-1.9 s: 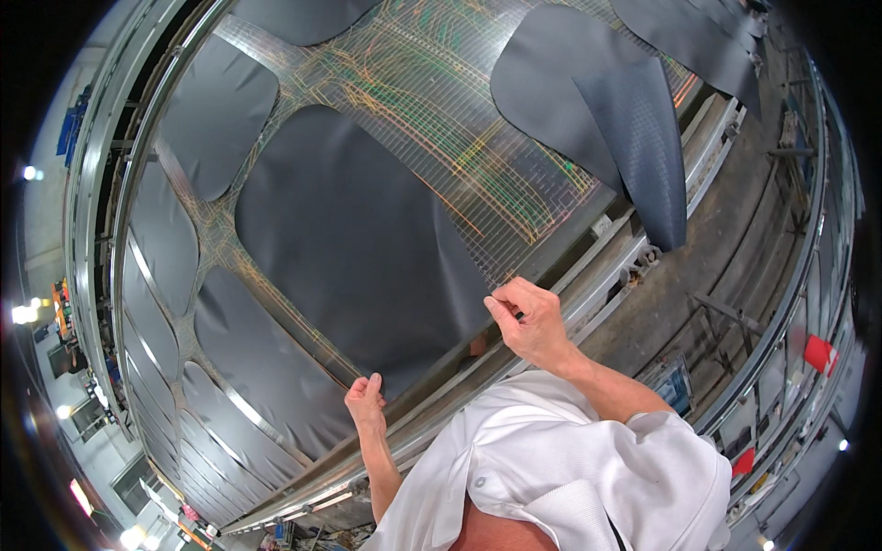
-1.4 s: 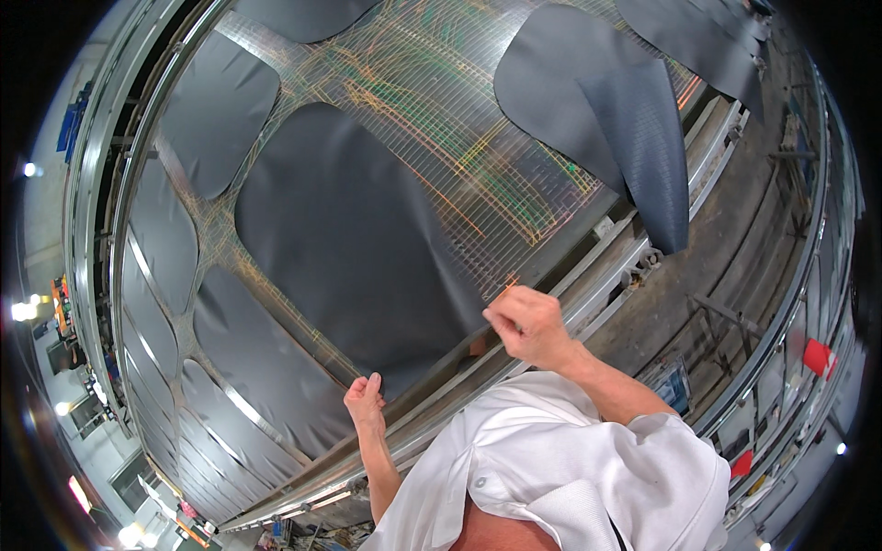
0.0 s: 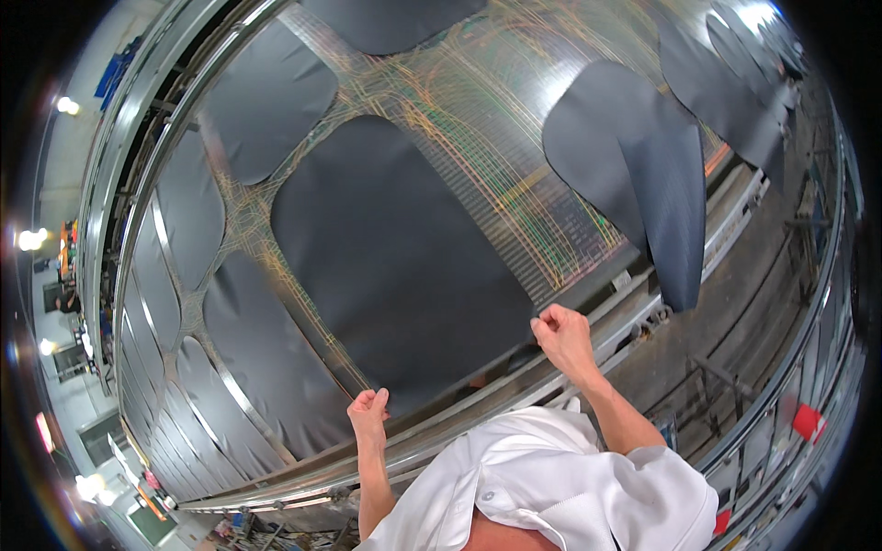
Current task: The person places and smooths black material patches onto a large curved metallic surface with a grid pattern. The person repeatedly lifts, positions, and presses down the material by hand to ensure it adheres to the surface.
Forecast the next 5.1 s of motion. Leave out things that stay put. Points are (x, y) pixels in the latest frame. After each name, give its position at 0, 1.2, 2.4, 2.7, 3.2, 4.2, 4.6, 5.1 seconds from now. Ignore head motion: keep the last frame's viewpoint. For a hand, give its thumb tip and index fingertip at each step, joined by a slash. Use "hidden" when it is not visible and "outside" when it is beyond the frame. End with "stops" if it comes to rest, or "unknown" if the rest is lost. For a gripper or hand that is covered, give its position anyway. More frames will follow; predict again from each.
left hand: (384, 390)/(380, 396) (284, 237)/(286, 241) (284, 237)/(284, 243) (280, 237)/(281, 243) (281, 253)/(256, 242) (378, 283)/(357, 252) (398, 367)/(374, 338) (411, 294)/(381, 269)
right hand: (536, 319)/(543, 325) (394, 120)/(401, 118) (393, 119)/(401, 118) (395, 116)/(402, 111) (558, 183)/(560, 171) (390, 307)/(371, 270) (431, 368)/(415, 335) (495, 337)/(513, 287)

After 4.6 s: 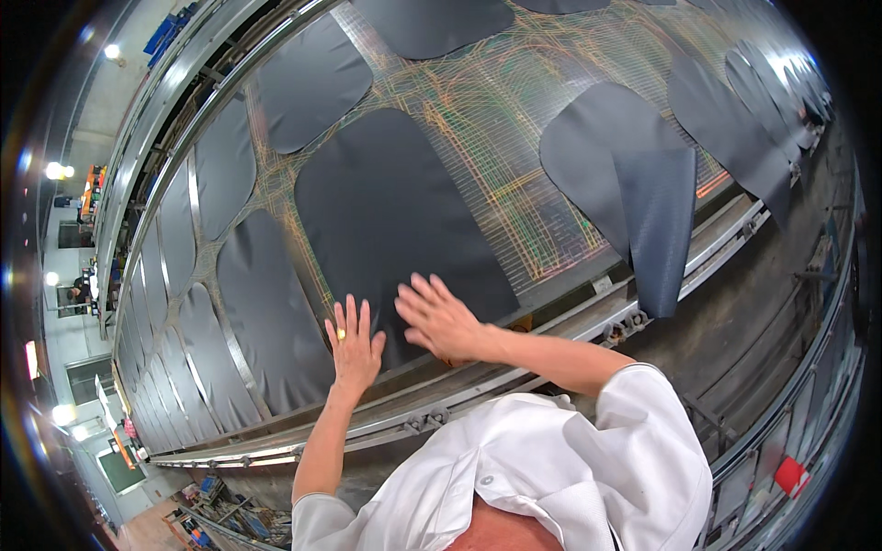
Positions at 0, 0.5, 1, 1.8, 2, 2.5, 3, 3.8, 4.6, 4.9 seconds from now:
black rounded material sheet: (623, 176) (623, 176) (623, 176) (623, 176) (645, 200) (648, 186) (663, 153) outside (538, 136) (543, 144)
left hand: (382, 336)/(365, 304) (406, 271)/(383, 243) (423, 301)/(389, 275) (637, 282)/(622, 278) (661, 285)/(646, 270) (675, 259)/(672, 278) (646, 218)/(657, 222) outside (488, 222)/(488, 232) (503, 237)/(503, 250)
right hand: (411, 339)/(401, 305) (474, 321)/(497, 275) (600, 227)/(616, 194) (685, 173)/(676, 161) (688, 176)/(691, 173) (723, 181)/(729, 182) (706, 67)/(718, 81) unknown

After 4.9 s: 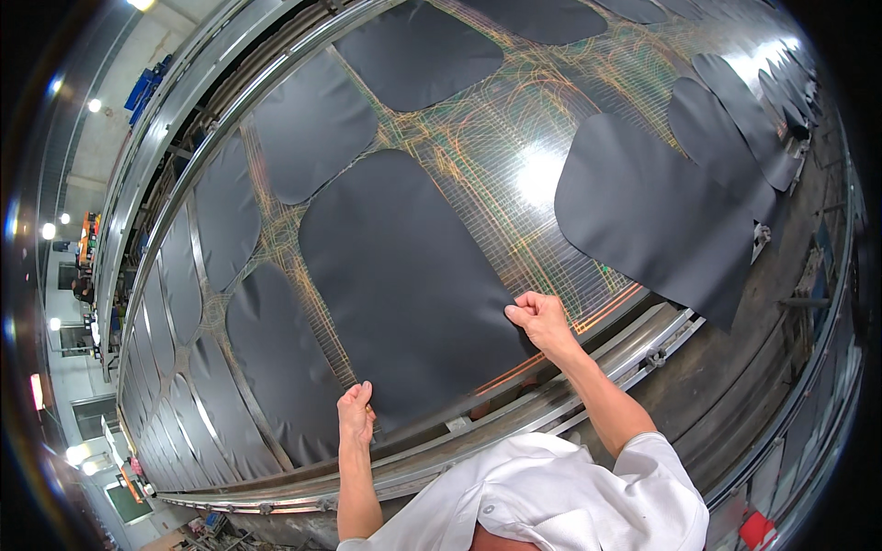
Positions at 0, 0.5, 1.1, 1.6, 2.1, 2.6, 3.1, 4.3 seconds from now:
left hand: (367, 380)/(365, 393) (373, 388)/(368, 401) (384, 412)/(384, 419) (383, 413)/(384, 420) (392, 416)/(393, 424) (401, 420)/(403, 425) (402, 420)/(405, 424) (401, 259)/(381, 228)
right hand: (508, 309)/(513, 314) (514, 322)/(520, 327) (528, 340)/(535, 348) (529, 338)/(534, 346) (537, 344)/(545, 349) (547, 344)/(553, 348) (546, 339)/(551, 347) (365, 219)/(349, 204)

